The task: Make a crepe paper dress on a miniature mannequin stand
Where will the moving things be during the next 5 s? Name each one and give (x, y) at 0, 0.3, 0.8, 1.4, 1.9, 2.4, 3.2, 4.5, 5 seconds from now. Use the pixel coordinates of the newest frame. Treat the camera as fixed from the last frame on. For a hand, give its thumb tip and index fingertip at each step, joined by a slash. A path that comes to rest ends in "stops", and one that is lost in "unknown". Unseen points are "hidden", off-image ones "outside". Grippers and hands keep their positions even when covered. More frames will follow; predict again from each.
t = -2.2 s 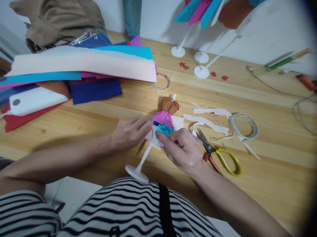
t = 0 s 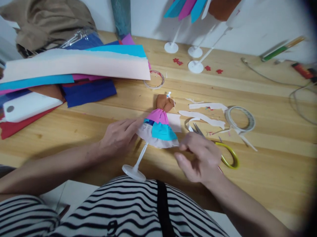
left hand: (134, 130)/(146, 121) (132, 131)/(149, 117) (154, 137)/(165, 135) (160, 128)/(162, 132) (160, 133)/(163, 132) (162, 132)/(167, 133) (144, 132)/(147, 136) (150, 131)/(149, 134) (151, 131)/(148, 136)
right hand: (175, 150)/(180, 154) (172, 146)/(175, 140) (177, 141)/(177, 146) (172, 139)/(170, 135) (174, 138)/(172, 141) (174, 141)/(169, 143) (158, 136)/(159, 136) (158, 127)/(165, 135) (157, 124)/(167, 132)

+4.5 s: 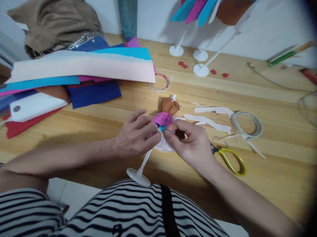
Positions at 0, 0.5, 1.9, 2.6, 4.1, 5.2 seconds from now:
left hand: (157, 134)/(155, 138) (157, 135)/(154, 140) (155, 133)/(155, 138) (160, 131)/(162, 134) (161, 133)/(161, 134) (159, 136)/(159, 138)
right hand: (164, 131)/(172, 140) (164, 128)/(174, 136) (177, 118)/(181, 126) (181, 116)/(186, 124) (167, 140)/(180, 116) (172, 136)/(170, 117)

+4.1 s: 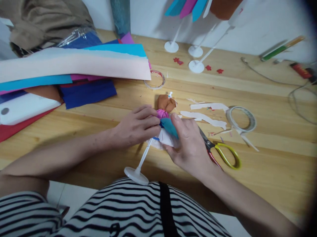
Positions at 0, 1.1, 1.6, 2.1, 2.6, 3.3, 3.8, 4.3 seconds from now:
left hand: (158, 131)/(157, 132) (155, 134)/(156, 136) (153, 137)/(158, 137) (150, 133)/(153, 135) (151, 135)/(151, 138) (143, 130)/(154, 128) (148, 131)/(160, 126) (152, 131)/(160, 130)
right hand: (164, 138)/(175, 113) (169, 133)/(165, 114) (169, 135)/(169, 116) (165, 135)/(158, 125) (163, 137)/(155, 128) (164, 138)/(154, 131) (165, 134)/(157, 130) (165, 135)/(160, 125)

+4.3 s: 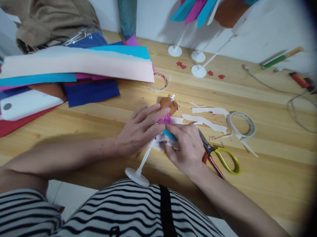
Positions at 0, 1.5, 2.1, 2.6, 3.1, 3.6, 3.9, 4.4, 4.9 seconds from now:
miniature mannequin in a tiered crepe paper dress: (159, 127) (161, 129) (160, 128) (164, 122) (164, 130) (170, 132) stops
left hand: (155, 133)/(162, 132) (152, 135)/(161, 136) (140, 113)/(143, 114) (151, 132)/(155, 118) (156, 131)/(164, 125) (153, 132)/(165, 129) (157, 129)/(165, 132) (161, 125)/(162, 130) (169, 123)/(159, 128)
right hand: (167, 137)/(164, 127) (155, 173)/(158, 176) (148, 168)/(137, 163) (156, 165)/(141, 153) (157, 178)/(161, 168) (177, 144)/(174, 149) (174, 143)/(172, 145) (175, 141)/(171, 145) (172, 141)/(169, 141)

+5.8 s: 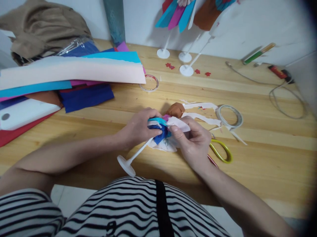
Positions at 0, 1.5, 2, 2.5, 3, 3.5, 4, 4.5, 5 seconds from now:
miniature mannequin in a tiered crepe paper dress: (162, 126) (163, 127) (164, 127) (164, 127) (166, 127) (162, 126) (162, 128) (159, 127) (168, 114)
left hand: (159, 131)/(162, 123) (162, 122)/(157, 128) (161, 122)/(158, 129) unknown
right hand: (171, 126)/(172, 130) (166, 130)/(160, 129) (168, 126)/(164, 124) (168, 128)/(165, 121) (167, 127)/(164, 128) (157, 144)/(152, 141) (152, 155)/(146, 153) (150, 169)/(146, 168) (154, 181)/(147, 178)

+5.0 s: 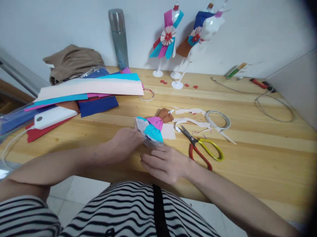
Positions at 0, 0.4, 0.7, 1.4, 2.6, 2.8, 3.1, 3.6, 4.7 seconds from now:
miniature mannequin in a tiered crepe paper dress: (159, 115) (164, 103) (176, 93) (172, 99) (154, 93) (154, 93) (156, 95) (155, 93) (153, 90)
right hand: (148, 166)/(143, 165) (232, 121)/(227, 119) (215, 83)/(207, 73) (178, 88)/(181, 94) (164, 96)/(165, 90) (162, 98)/(164, 92) (165, 95)/(161, 95) (164, 97)/(165, 93) (171, 91)/(169, 87)

